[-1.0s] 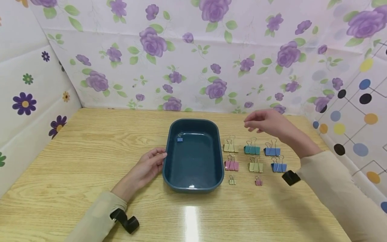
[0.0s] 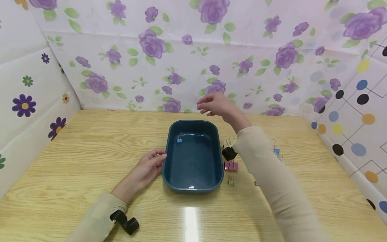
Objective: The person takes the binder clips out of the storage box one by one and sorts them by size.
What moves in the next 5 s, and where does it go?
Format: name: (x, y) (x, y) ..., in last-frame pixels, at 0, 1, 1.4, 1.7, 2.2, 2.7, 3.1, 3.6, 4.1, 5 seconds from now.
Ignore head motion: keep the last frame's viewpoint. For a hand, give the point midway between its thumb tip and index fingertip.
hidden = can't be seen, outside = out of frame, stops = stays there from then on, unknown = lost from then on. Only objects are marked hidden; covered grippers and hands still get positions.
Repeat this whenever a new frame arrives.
small blue binder clip: (179, 141) (179, 141) (179, 141) (179, 140) (176, 134) (181, 126) (192, 130) (216, 141) (245, 155) (280, 182)
right hand: (195, 106) (177, 129) (177, 134) (176, 136) (174, 129) (177, 122) (188, 125) (212, 135) (240, 150) (274, 174)

